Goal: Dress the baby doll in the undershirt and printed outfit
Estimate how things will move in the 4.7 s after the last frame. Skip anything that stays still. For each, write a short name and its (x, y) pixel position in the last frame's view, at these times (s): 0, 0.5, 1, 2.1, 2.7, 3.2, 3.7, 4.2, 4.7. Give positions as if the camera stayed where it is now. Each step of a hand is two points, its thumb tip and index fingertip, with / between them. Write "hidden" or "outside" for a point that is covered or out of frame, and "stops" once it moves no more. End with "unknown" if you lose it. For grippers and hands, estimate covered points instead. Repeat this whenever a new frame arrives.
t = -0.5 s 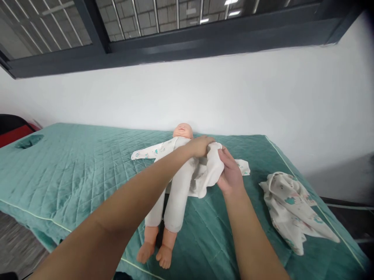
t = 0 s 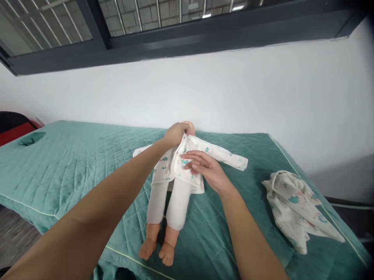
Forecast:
baby doll: (175, 175) (175, 175) (175, 175) (175, 175) (175, 175) (175, 175) (176, 177) (177, 176) (181, 167)
printed baby shirt: (182, 159) (180, 161) (175, 159) (183, 161) (182, 161) (181, 162) (181, 160) (182, 162) (185, 155)
left hand: (186, 136)/(189, 137) (160, 152)/(165, 149) (155, 189)/(159, 177) (143, 157)/(140, 145) (138, 156)/(132, 147) (142, 166)/(144, 157) (156, 190)/(160, 167) (160, 161)/(165, 160) (168, 152)/(171, 149)
right hand: (192, 163)/(187, 154) (197, 156)/(197, 147) (185, 185)/(186, 165) (227, 158)/(232, 155) (236, 161)/(242, 157) (213, 181)/(222, 168) (196, 191)/(198, 173) (202, 165)/(204, 164) (202, 154)/(206, 151)

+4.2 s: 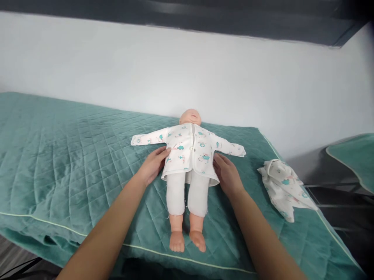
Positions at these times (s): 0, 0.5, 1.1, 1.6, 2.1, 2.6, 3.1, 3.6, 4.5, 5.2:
baby doll: (190, 165) (192, 156) stops
printed baby shirt: (191, 151) (192, 144) (193, 138) (191, 147) stops
printed baby pants: (284, 187) (284, 187) (284, 187) (284, 187) (269, 192) (253, 196) (250, 203) (257, 213) hidden outside
left hand: (172, 149)/(173, 148) (178, 140)/(178, 137) (184, 159)/(187, 154) (141, 149)/(137, 151) (163, 158)/(163, 157) (206, 239)/(212, 229) (195, 222)/(206, 218) (193, 208)/(203, 193) unknown
right hand: (213, 155)/(213, 153) (212, 143)/(213, 141) (200, 160)/(199, 153) (249, 168)/(249, 170) unknown

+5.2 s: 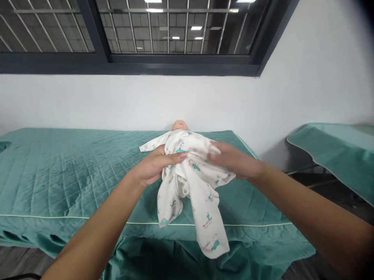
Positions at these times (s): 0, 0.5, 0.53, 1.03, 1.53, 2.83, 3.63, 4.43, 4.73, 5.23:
printed baby pants: (193, 185) (197, 187) (196, 187) (195, 182) (188, 207) (186, 172) (183, 170) (179, 176) (185, 168) (183, 169)
left hand: (187, 156)/(191, 155) (194, 190)/(193, 185) (194, 189)/(194, 182) (190, 175)/(196, 163) (188, 187)/(191, 186) (184, 156)/(184, 148) (177, 158)/(177, 155) (172, 159)/(167, 156) (181, 164)/(179, 156) (176, 162)/(174, 161)
right hand: (201, 155)/(195, 159) (207, 136)/(192, 144) (207, 136)/(192, 145) (202, 152)/(191, 151) (195, 192)/(193, 189) (200, 158)/(199, 155) (184, 155)/(181, 153) (177, 168)/(171, 163) (183, 152)/(180, 150) (179, 155)/(178, 157)

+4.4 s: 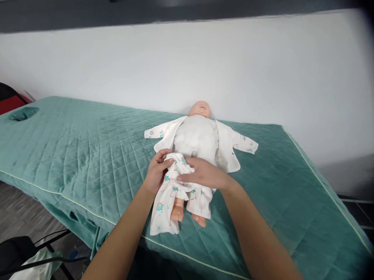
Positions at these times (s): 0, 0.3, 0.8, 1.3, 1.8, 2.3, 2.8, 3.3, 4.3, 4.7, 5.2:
printed baby pants: (178, 191) (189, 180) (186, 183) (183, 183) (185, 183) (186, 183) (195, 190) (194, 201) (191, 210) (191, 204) (182, 201)
left hand: (175, 159)/(171, 152) (187, 171)/(188, 156) (179, 166)/(179, 163) (176, 162)/(176, 162) (180, 168)/(181, 163) (180, 163)/(180, 163) (190, 179)/(189, 176) (183, 202)/(182, 204) (173, 212)/(168, 215) (164, 188)/(163, 188) (166, 168)/(166, 166)
right hand: (178, 177)/(172, 165) (193, 154)/(191, 148) (185, 159)/(184, 158) (183, 167)/(179, 158) (180, 161)/(182, 161) (184, 167)/(180, 158) (183, 167)/(187, 165) (184, 180)/(180, 179) (183, 191)/(190, 191) (179, 193)/(186, 188) (182, 193)/(179, 184)

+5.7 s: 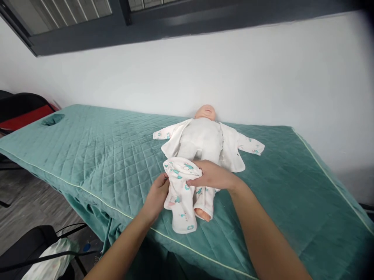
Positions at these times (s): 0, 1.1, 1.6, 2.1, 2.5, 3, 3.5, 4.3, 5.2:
baby doll: (201, 144) (201, 144) (201, 141) (201, 136) stops
printed baby pants: (186, 193) (189, 180) (190, 179) (192, 179) (195, 184) stops
left hand: (175, 175)/(178, 175) (173, 179)/(174, 186) (170, 160)/(170, 166) (171, 162)/(171, 168) (166, 142)/(164, 141) (178, 122)/(177, 126) (176, 129)/(171, 135) (153, 141)/(153, 141) (174, 163)/(173, 165)
right hand: (188, 182)/(180, 172) (189, 161)/(189, 159) (189, 171)/(184, 160) (192, 163)/(190, 157) (223, 142)/(219, 141) (233, 144)/(239, 144) (234, 144)/(239, 143) (252, 155)/(254, 154) (214, 153)/(221, 163)

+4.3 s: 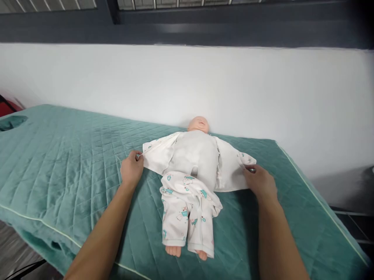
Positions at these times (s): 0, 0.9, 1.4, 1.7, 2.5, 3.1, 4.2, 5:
printed baby pants: (189, 210) (188, 206) (188, 216) (188, 222) (191, 205) (190, 199) stops
left hand: (141, 156)/(141, 155) (166, 182)/(164, 183) (172, 187)/(174, 183) (171, 195)/(171, 195) (171, 163)/(168, 165) (177, 155)/(173, 156) (175, 151)/(178, 148) (179, 164)/(182, 159)
right hand: (244, 170)/(245, 169) (210, 173)/(217, 183) (194, 190)/(195, 194) (195, 215)/(198, 207) (207, 177)/(208, 179) (213, 171)/(216, 167) (214, 165)/(217, 166) (213, 166)/(214, 164)

